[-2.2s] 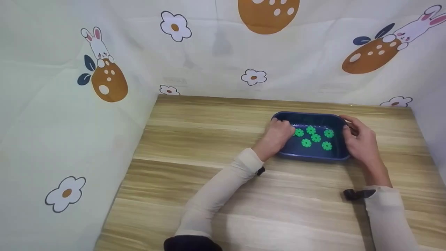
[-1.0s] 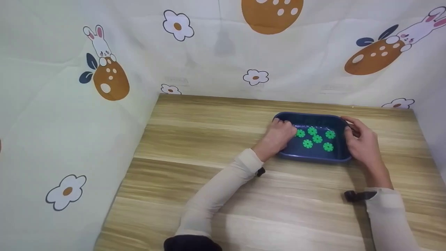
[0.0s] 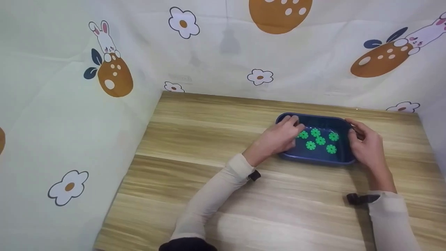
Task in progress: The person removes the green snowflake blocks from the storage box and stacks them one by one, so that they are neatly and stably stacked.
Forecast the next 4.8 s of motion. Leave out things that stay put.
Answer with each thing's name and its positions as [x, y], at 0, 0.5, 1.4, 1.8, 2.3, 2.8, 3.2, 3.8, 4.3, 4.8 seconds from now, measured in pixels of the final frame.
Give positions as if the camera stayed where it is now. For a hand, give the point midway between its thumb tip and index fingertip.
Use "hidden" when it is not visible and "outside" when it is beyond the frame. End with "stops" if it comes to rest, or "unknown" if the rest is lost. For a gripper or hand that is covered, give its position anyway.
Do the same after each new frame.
green snowflake block: hidden [280, 130] [259, 133] [258, 138] stops
left hand: [295, 135] [280, 132] [259, 136] [258, 141] [257, 141] [263, 129] [283, 129] [302, 133] [305, 136] [302, 142]

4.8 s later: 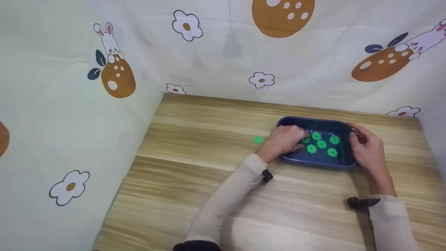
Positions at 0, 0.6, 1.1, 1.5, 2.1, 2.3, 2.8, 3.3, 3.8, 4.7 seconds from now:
green snowflake block: [305, 140] [305, 144] [304, 144] [302, 144] [302, 143] [303, 141] [306, 136] [301, 134] [281, 133] [260, 137]
left hand: [303, 145] [303, 147] [302, 147] [302, 147] [302, 147] [303, 145] [307, 139] [301, 138] [282, 137] [259, 142]

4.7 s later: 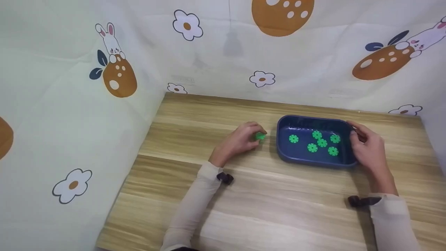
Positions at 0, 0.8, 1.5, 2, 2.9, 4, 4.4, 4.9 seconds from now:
left hand: [260, 140] [258, 143] [258, 142] [260, 141] [283, 136] [301, 137] [296, 140] [295, 142]

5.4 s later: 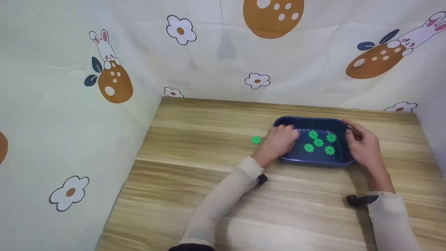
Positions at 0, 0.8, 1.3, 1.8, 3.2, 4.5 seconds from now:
green snowflake block: hidden hidden [296, 140] [298, 135] [273, 130] [257, 138]
left hand: [291, 141] [293, 143] [298, 142] [301, 139] [274, 134] [257, 141]

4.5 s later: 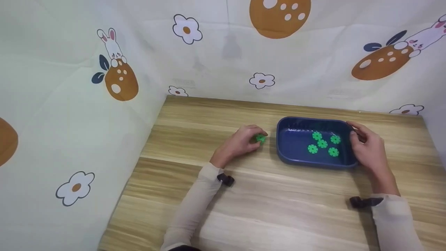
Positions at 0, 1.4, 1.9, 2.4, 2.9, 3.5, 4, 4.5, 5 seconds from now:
left hand: [261, 141] [260, 143] [260, 144] [260, 143] [265, 134] [286, 135] [299, 136] [313, 137] [317, 145]

